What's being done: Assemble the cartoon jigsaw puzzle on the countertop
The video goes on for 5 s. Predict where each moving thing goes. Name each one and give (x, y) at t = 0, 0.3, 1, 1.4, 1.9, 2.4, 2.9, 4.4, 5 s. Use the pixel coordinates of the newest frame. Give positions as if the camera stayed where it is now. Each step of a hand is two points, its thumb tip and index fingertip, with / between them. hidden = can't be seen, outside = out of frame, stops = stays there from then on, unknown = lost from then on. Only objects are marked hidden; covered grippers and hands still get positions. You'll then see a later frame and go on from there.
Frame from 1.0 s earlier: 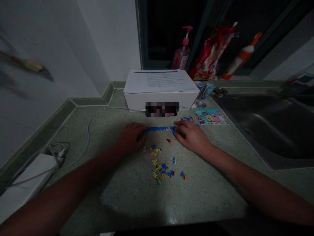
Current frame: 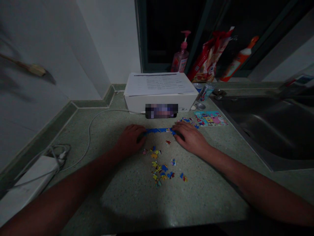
left hand: (144, 137)/(148, 133) (144, 137)/(149, 133) (143, 137)/(147, 133) (143, 137)/(148, 132) (143, 137)/(147, 132) (143, 136)/(147, 131) (143, 136)/(147, 131) (143, 152)/(146, 153) (146, 142)/(150, 143)

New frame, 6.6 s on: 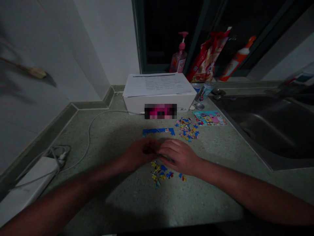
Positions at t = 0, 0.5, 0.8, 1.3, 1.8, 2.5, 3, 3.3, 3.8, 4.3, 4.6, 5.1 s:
white and yellow multicolored puzzle piece: (156, 151) (165, 136) (166, 134) (166, 133) (162, 141) (159, 149) (154, 143) (154, 143) (153, 143) (154, 145) (158, 152) hidden
left hand: (159, 158)/(160, 149) (151, 145)/(156, 141) (152, 146)/(154, 136) (153, 147)/(154, 137) (154, 148)/(156, 144) (156, 154)/(158, 155) (152, 146)/(153, 146) (151, 144)/(153, 141) (151, 145)/(153, 142) (151, 146)/(154, 145) (157, 155)/(158, 156) (156, 161)/(161, 161)
right hand: (161, 157)/(156, 155) (168, 137)/(167, 135) (169, 135)/(167, 133) (169, 134)/(167, 132) (166, 143)/(164, 139) (161, 153)/(161, 148) (178, 133)/(174, 131) (176, 135)/(171, 133) (176, 135)/(171, 133) (176, 135)/(171, 133) (176, 135)/(171, 133) (182, 129)/(176, 126)

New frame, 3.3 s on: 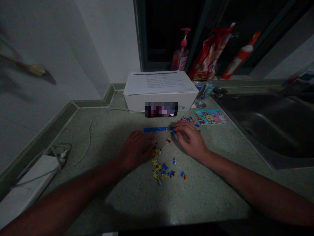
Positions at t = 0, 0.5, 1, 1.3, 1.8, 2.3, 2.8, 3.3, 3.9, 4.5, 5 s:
white and yellow multicolored puzzle piece: (155, 142) (154, 142) (155, 144) (160, 151) hidden hidden hidden (160, 154) stops
left hand: (153, 143)/(154, 140) (153, 144)/(155, 141) (152, 145)/(156, 144) (158, 154)/(160, 155) (158, 160)/(162, 160) (158, 156)/(162, 157) (159, 163)/(164, 163) (152, 157)/(160, 159) (158, 161)/(160, 160) (149, 159)/(154, 162) (148, 167)/(151, 168)
right hand: (178, 134)/(173, 131) (177, 134)/(172, 132) (178, 134)/(173, 132) (177, 134)/(173, 132) (184, 128)/(178, 124) (182, 130)/(175, 127) (180, 132)/(174, 128) (179, 133)/(173, 129) (179, 133)/(172, 130) (177, 135)/(170, 132) (176, 135)/(170, 133)

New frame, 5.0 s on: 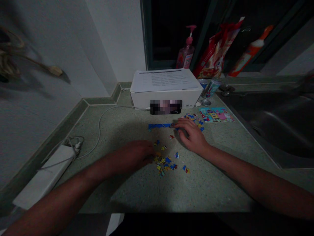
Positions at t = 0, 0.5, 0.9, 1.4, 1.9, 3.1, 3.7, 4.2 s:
left hand: (152, 158)/(155, 160) (153, 158)/(151, 159) (151, 146)/(154, 144) (157, 152)/(156, 153) (158, 154)/(158, 157) (168, 169)/(166, 168) (158, 149)/(159, 149) (163, 150)/(164, 148)
right hand: (180, 130)/(173, 128) (179, 134)/(171, 131) (179, 133)/(171, 129) (179, 134)/(171, 130) (180, 133)/(172, 130) (180, 133)/(172, 130) (182, 134)/(173, 131) (181, 137)/(171, 135)

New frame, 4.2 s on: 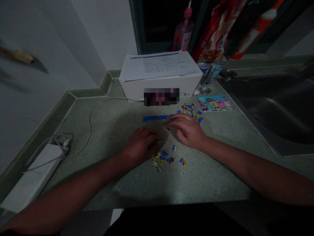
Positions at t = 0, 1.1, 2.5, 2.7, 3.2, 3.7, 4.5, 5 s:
green and yellow edge puzzle piece: (159, 169) (159, 169) (159, 169) hidden hidden hidden (145, 127) (145, 126)
left hand: (159, 144)/(160, 141) (145, 148)/(146, 148) (155, 166)/(155, 167) (159, 171)/(160, 172) (160, 170)/(159, 171) (159, 173)/(156, 173) (143, 128)/(145, 127) (143, 126)/(145, 125)

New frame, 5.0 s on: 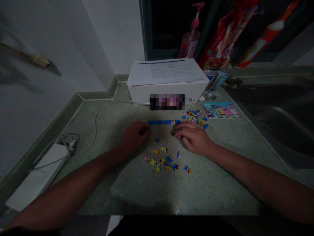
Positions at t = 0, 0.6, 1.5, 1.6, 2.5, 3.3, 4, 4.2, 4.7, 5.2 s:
left hand: (147, 130)/(149, 129) (148, 133)/(151, 130) (149, 132)/(150, 128) (148, 132)/(150, 131) (148, 132)/(150, 132) (148, 130)/(148, 131) (145, 128)/(146, 129) (141, 126)/(142, 128) (152, 152)/(151, 154) (154, 153)/(153, 154)

